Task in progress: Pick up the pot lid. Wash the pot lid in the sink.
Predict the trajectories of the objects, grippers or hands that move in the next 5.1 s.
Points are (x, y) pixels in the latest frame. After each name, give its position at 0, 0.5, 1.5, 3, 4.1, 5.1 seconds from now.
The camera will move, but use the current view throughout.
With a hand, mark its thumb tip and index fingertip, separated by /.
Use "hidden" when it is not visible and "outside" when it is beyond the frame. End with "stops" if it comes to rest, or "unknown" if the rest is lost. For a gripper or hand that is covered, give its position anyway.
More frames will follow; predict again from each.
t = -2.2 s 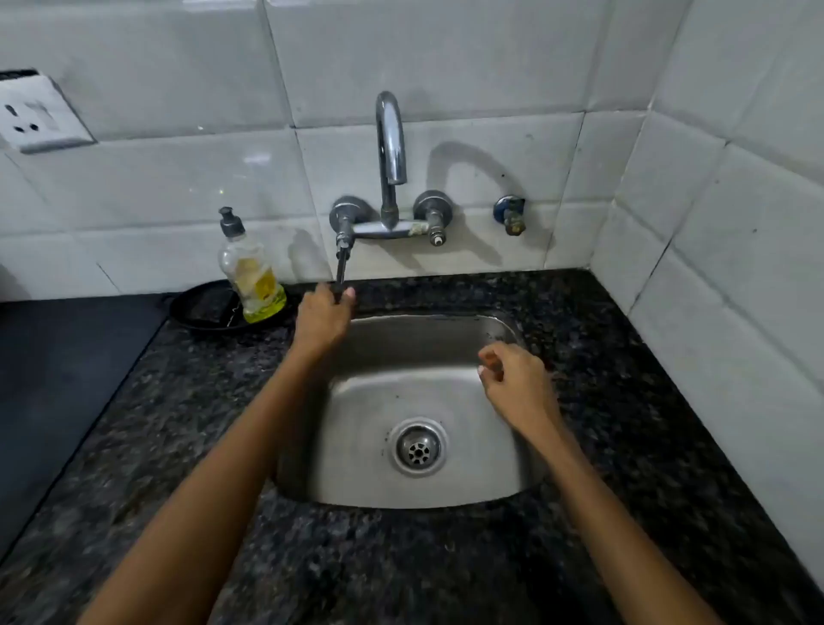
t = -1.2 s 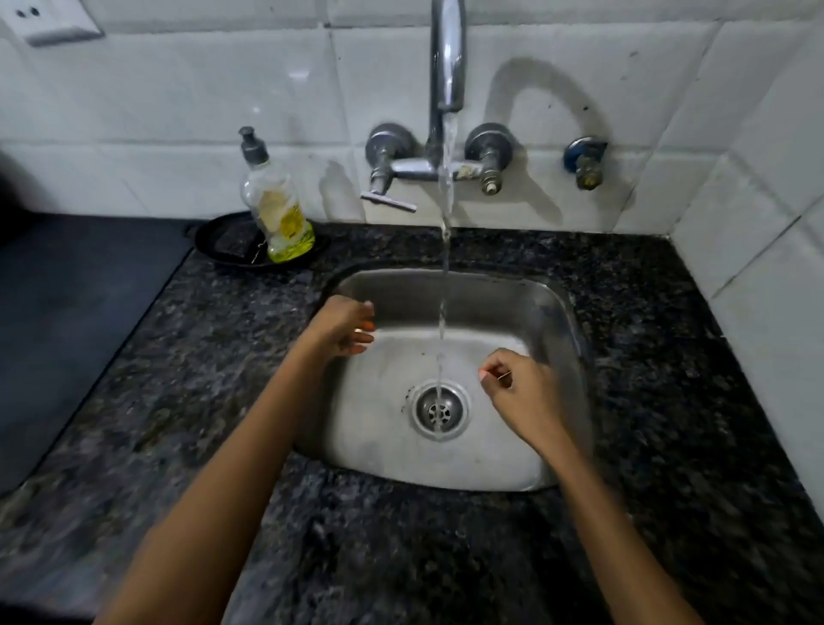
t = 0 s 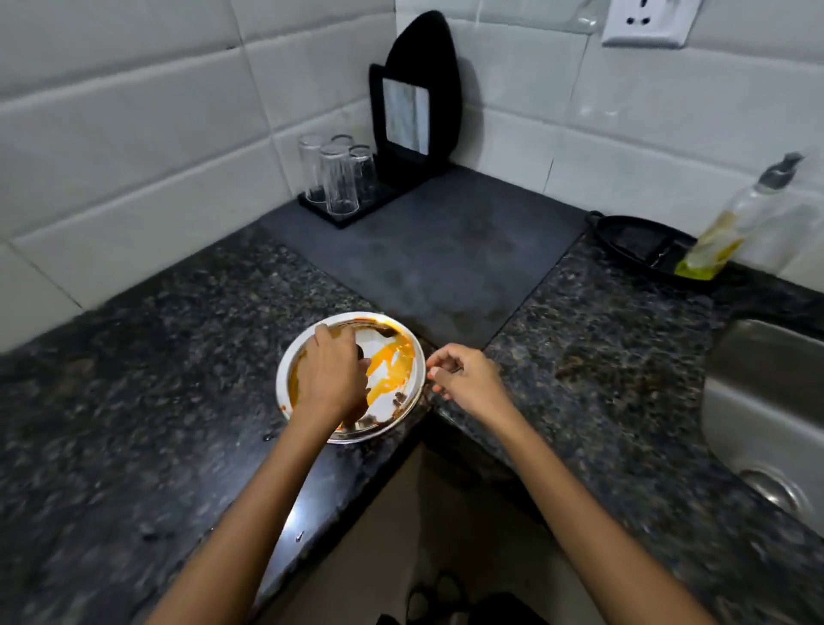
steel pot lid with black knob: (352, 376) (344, 376) outside outside outside outside
left hand: (365, 359)/(349, 342) (363, 351)/(345, 348) (812, 370)/(821, 381) (813, 392)/outside (786, 366)/(811, 380) outside
right hand: (429, 374)/(424, 373) (425, 363)/(418, 361) outside outside outside outside

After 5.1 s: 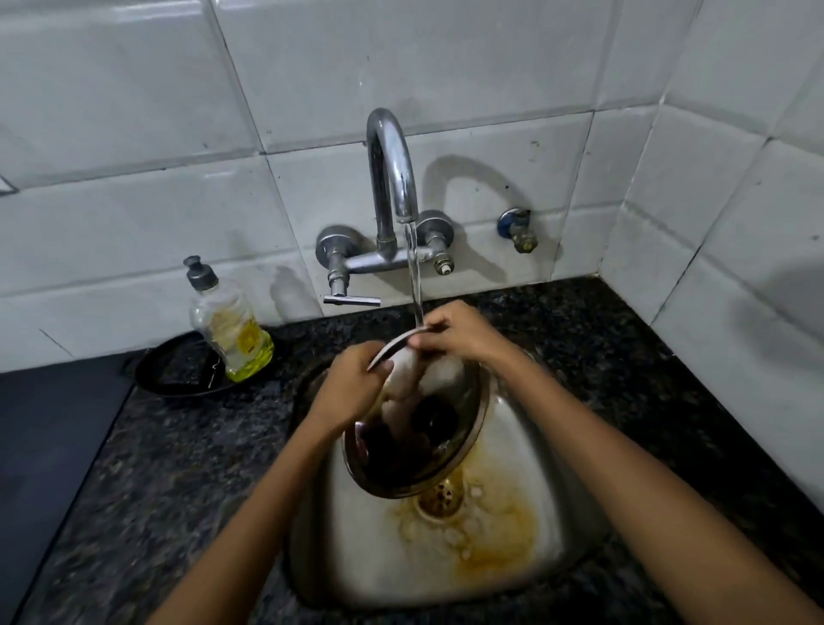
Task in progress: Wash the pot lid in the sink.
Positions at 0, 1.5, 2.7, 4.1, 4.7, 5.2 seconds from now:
steel pot lid with black knob: (417, 415) (412, 388) (421, 404) (444, 426) (397, 405) (392, 395)
left hand: (388, 365)/(398, 365) (337, 373)/(353, 382) (360, 444)/(368, 424) (379, 441)/(390, 424) (352, 427)/(370, 420) (334, 378)/(338, 382)
right hand: (408, 346)/(423, 351) (449, 345)/(461, 331) (426, 473)/(421, 427) (392, 412)/(388, 370) (425, 401)/(422, 405) (410, 343)/(409, 356)

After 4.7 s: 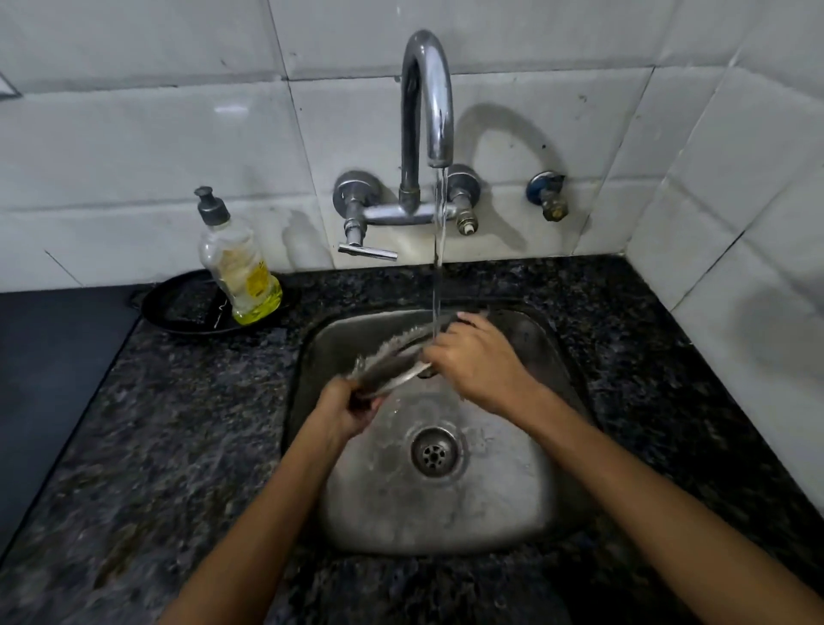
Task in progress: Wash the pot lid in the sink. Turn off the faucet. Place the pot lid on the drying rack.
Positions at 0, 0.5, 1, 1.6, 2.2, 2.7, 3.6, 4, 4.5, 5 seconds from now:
chrome faucet lever handle: (367, 251) (367, 251) (366, 250) (357, 241) (354, 263) stops
steel pot lid with black knob: (404, 361) (401, 350) (424, 355) (468, 347) (449, 410) (428, 380) (438, 297) (442, 292) (445, 289) (448, 300)
left hand: (356, 378)/(375, 374) (342, 327)/(347, 331) (376, 235)/(353, 268) (351, 258)/(333, 239) (490, 375)/(460, 368) (408, 346)/(411, 307) (396, 257)/(395, 222) (397, 251)/(398, 223) (401, 252)/(400, 224) (407, 260)/(407, 228)
right hand: (433, 360)/(430, 363) (424, 300)/(423, 312) (446, 297)/(446, 319) (496, 285)/(503, 309) (485, 331)/(468, 333) (491, 324)/(516, 284) (519, 280)/(513, 253) (523, 275)/(517, 246) (527, 273)/(522, 243) (525, 284)/(522, 260)

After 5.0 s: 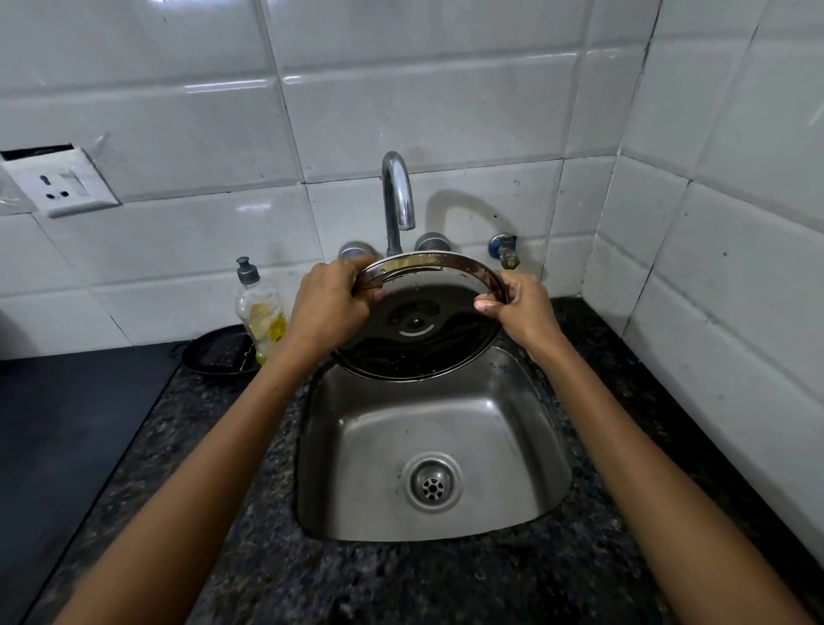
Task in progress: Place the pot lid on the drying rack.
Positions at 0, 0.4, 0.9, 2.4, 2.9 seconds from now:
steel pot lid with black knob: (416, 317) (401, 359) (202, 409) outside outside
left hand: (383, 286)/(383, 268) (366, 336)/(363, 318) (101, 393)/(114, 405) outside outside
right hand: (472, 305)/(469, 289) (446, 374)/(469, 300) (279, 407)/(255, 403) outside outside

